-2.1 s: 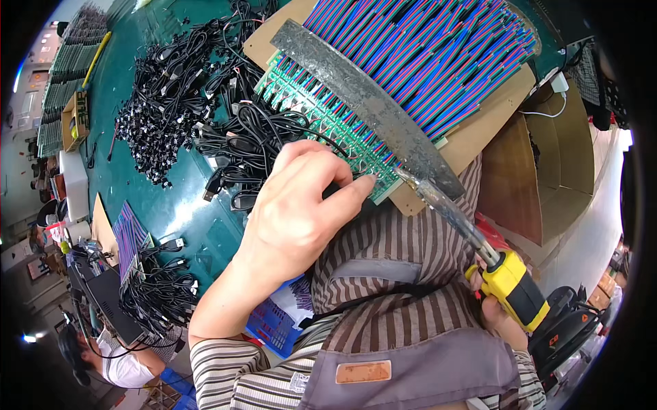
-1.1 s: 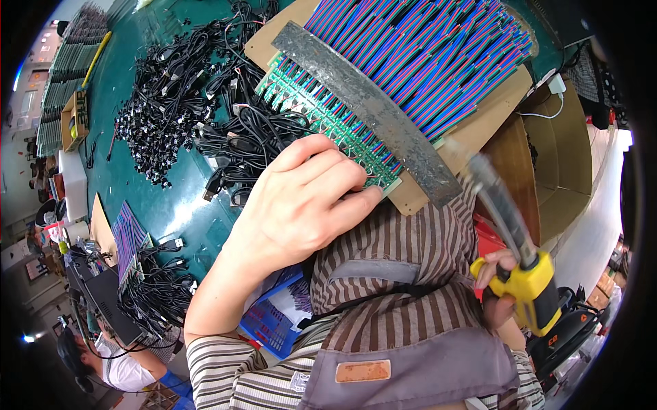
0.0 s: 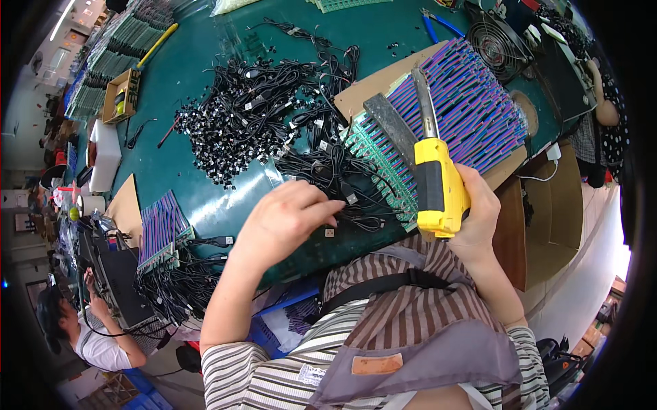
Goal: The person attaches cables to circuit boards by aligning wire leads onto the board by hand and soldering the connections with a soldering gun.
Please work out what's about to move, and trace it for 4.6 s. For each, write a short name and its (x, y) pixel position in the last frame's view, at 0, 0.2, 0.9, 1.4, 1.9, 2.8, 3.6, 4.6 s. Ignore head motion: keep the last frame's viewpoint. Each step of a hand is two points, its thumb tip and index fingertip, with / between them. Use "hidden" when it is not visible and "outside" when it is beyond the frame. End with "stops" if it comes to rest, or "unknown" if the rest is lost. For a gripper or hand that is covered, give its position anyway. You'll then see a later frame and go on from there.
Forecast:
yellow soldering gun: (436, 176) (435, 179) (470, 181) (520, 192) (525, 189) (437, 187) (442, 186) (507, 204)
flat metal bar: (402, 138) (402, 138) (426, 144) (470, 149) (479, 140) (414, 137) stops
circuit board panel with ribbon wires and black cables: (409, 143) (409, 143) (409, 143) (409, 143) (410, 157) (168, 235) stops
left hand: (329, 226)/(339, 208) (337, 205)/(335, 183) (342, 166)/(330, 159) (237, 96)/(217, 86) (350, 162)/(336, 139) (143, 256)/(141, 260) (403, 205)/(387, 155) (292, 148)/(288, 146)
right hand: (425, 204)/(448, 169) (423, 206)/(447, 170) (444, 204)/(471, 173) (474, 207)/(509, 184) (483, 197)/(516, 177) (437, 201)/(452, 173) (436, 201)/(455, 174) (495, 237)/(469, 213)

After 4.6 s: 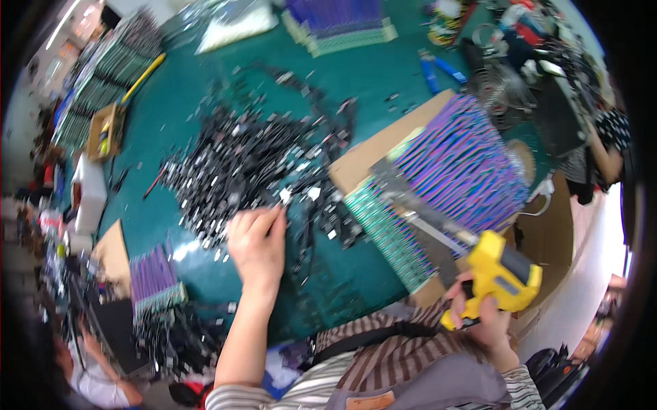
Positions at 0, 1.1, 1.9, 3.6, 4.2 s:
yellow soldering gun: (495, 264) (486, 256) (462, 278) (479, 270) (483, 273)
small black component with metal leads: (283, 204) (341, 202) (348, 208) (350, 203) hidden
left hand: (280, 213)/(276, 211) (334, 217)/(338, 204) (344, 204)/(343, 209) (347, 202)/(347, 208) (301, 257)/(293, 249)
right hand: (482, 299)/(458, 272) (463, 293)/(446, 253) (432, 312)/(431, 293) (452, 306)/(449, 271) (463, 305)/(451, 277)

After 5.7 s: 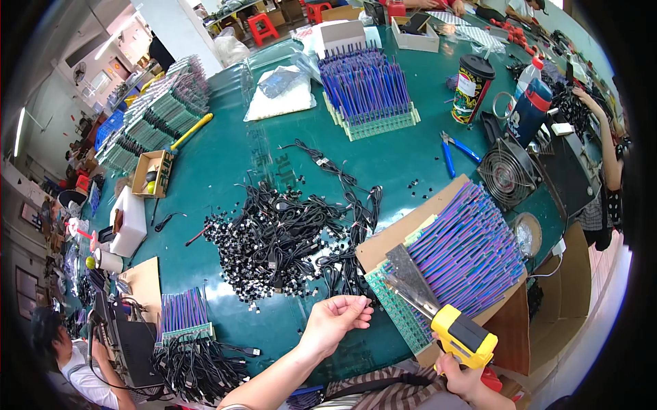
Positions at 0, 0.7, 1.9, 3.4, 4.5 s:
yellow soldering gun: (458, 331) (464, 335) (470, 343) (481, 336) (481, 345)
small black component with metal leads: (370, 301) (375, 294) (375, 287) hidden hidden
small black component with metal leads: hidden hidden hidden (315, 272) (379, 291)
left hand: (362, 300)/(369, 302) (368, 299)/(370, 295) (370, 284)/(370, 286) (310, 277)/(305, 270) (374, 291)/(376, 293)
right hand: (447, 355)/(446, 332) (443, 364)/(443, 345) (440, 372)/(442, 358) (450, 368)/(455, 346) (451, 376)/(456, 353)

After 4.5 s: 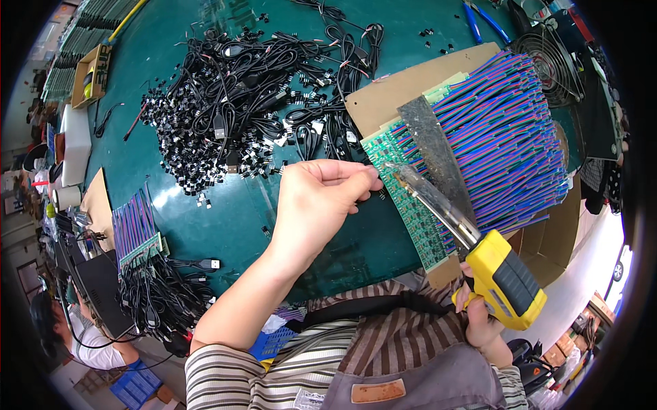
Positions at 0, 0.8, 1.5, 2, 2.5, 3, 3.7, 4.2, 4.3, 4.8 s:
yellow soldering gun: (499, 271) (496, 273) (510, 265) (509, 265) (508, 266) (508, 266) (502, 270) (498, 271) (497, 272) (511, 278)
small black component with metal leads: hidden hidden (288, 168) (288, 168) (380, 185) (377, 180) stops
left hand: (372, 171)/(372, 174) (371, 167)/(372, 175) (299, 183)/(289, 173) (276, 178)/(271, 166) (369, 185)/(368, 179) (374, 183)/(375, 173) (372, 178)/(374, 181) stops
right hand: (462, 305)/(467, 273) (459, 304)/(461, 284) (472, 301)/(478, 260) (471, 301)/(474, 261) (473, 302)/(472, 261) (467, 305)/(471, 261) (466, 303)/(469, 273) (464, 300)/(460, 288) (462, 301)/(460, 289) (469, 308)/(473, 284)

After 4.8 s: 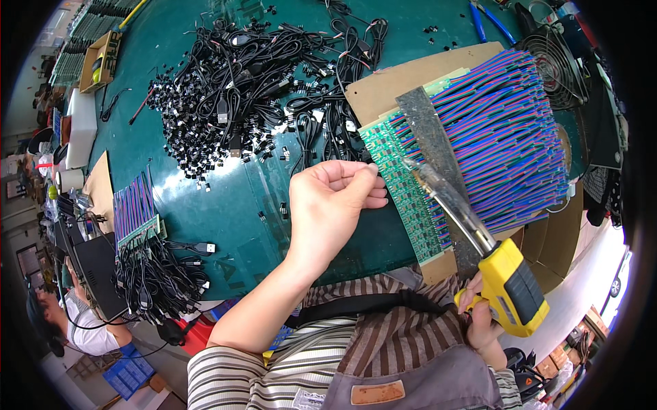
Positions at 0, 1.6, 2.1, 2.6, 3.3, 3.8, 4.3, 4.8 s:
yellow soldering gun: (508, 279) hidden (555, 275) (499, 280) (490, 281) (489, 288) (508, 278) (507, 276)
small black component with metal leads: hidden (354, 189) (380, 184) (383, 179) (383, 177) (384, 177) (387, 181) hidden
left hand: (372, 163)/(374, 170) (348, 187)/(349, 188) (377, 188)/(379, 181) (379, 179)/(375, 179) (378, 176)/(374, 178) (381, 176)/(374, 178) (380, 182)/(375, 179) (277, 150)/(274, 140)

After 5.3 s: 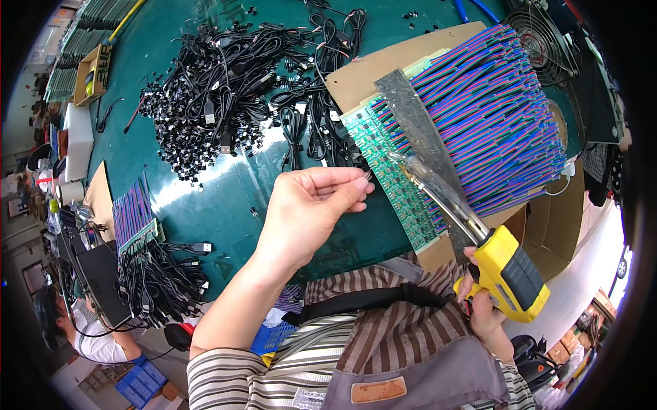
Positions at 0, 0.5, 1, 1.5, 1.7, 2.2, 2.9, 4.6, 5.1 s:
yellow soldering gun: (506, 265) (496, 275) (491, 278) (501, 282) (508, 275) (513, 262) (515, 269) (497, 283) (508, 272)
small black component with metal leads: (254, 212) (254, 212) (254, 212) (254, 212) (254, 212) (261, 207) (391, 186) hidden hidden
left hand: (365, 182)/(365, 176) (372, 176)/(366, 178) (373, 175)/(367, 177) (374, 175)/(368, 177) (372, 176)/(369, 176) (257, 207)/(245, 206) (382, 202)/(383, 184) unknown
right hand: (480, 302)/(474, 253) (463, 297)/(461, 275) (455, 301)/(457, 285) (461, 296)/(461, 284) (470, 305)/(471, 266) (489, 290)/(473, 256) (480, 302)/(477, 258) (460, 305)/(461, 294) (476, 306)/(475, 261)

